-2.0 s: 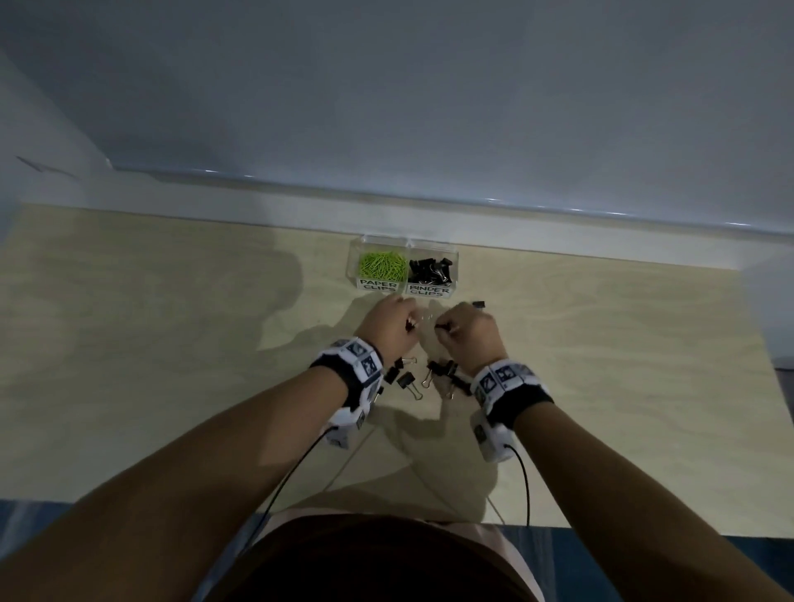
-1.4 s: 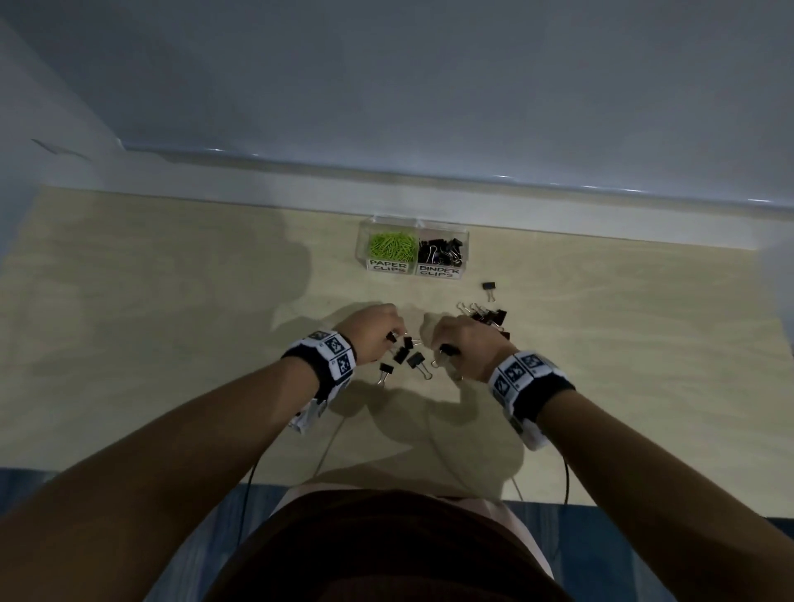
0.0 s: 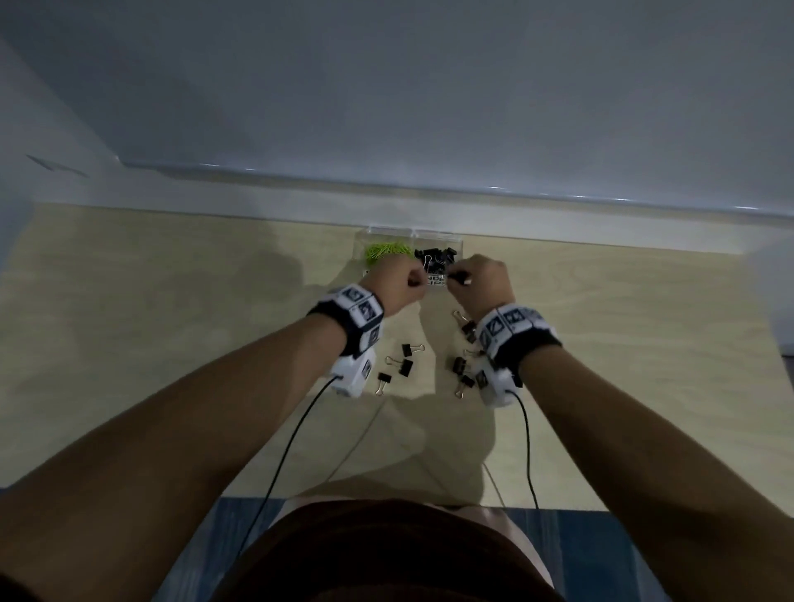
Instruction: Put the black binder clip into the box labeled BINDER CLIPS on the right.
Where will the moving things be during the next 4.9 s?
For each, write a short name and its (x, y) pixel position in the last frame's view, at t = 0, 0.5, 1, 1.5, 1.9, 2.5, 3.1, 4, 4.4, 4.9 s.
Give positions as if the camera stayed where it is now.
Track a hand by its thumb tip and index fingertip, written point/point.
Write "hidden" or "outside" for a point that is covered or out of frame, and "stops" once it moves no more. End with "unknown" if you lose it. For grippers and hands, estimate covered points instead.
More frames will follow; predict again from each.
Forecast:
black binder clip: (406, 367) (406, 367) (403, 367) (412, 317) (420, 276) hidden hidden hidden hidden hidden
black binder clip: (407, 350) (408, 349) (451, 336) hidden hidden hidden hidden hidden hidden hidden
black binder clip: (483, 295) (483, 295) (483, 295) (483, 295) (484, 294) (486, 291) (458, 295) stops
black binder clip: hidden hidden hidden hidden hidden hidden (497, 324) (495, 307) (445, 244) hidden
left hand: (424, 288)/(426, 285) (392, 378)/(392, 369) (396, 377)/(402, 366) (401, 369)/(399, 367) (427, 282)/(427, 282) (467, 315)/(484, 308) (464, 330)/(469, 321) (450, 352)/(449, 346) (442, 319)/(444, 311) (442, 256)/(443, 249)
right hand: (451, 275)/(446, 274) (425, 345)/(405, 341) (453, 345)/(445, 338) (457, 379)/(459, 381) (449, 281)/(451, 276) (487, 292)/(479, 289) (497, 327)/(486, 318) (489, 306)/(486, 305) (442, 251)/(437, 242) (486, 325)/(481, 325)

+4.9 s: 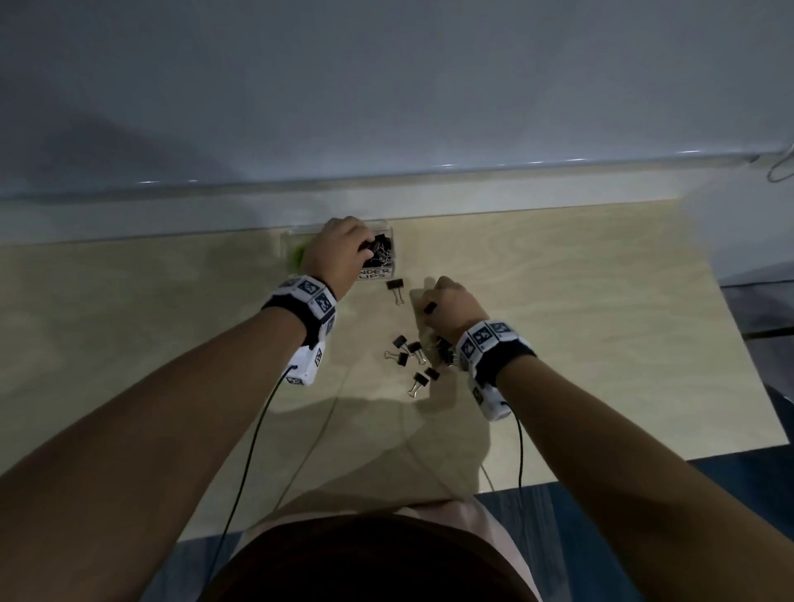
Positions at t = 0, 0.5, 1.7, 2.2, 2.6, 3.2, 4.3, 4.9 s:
black binder clip: (402, 359) (402, 359) (360, 340) (343, 228) hidden hidden hidden hidden
black binder clip: (431, 308) (445, 339) (413, 278) (393, 241) hidden hidden hidden hidden
black binder clip: hidden hidden (442, 358) (442, 358) (442, 358) (442, 358) (442, 358) (474, 360)
left hand: (369, 248)/(371, 240) (382, 305)/(400, 293) (375, 331)/(373, 330) (366, 234)/(359, 228) (412, 317)/(408, 305) (418, 369)/(417, 361) (394, 278)/(406, 274) (422, 336)/(427, 333)
right hand: (428, 313)/(424, 313) (448, 345)/(436, 344) (404, 291)/(404, 282) (391, 251)/(392, 238) (462, 349)/(446, 336) (451, 359)/(452, 360) (458, 333)/(445, 332) (473, 368)/(469, 363)

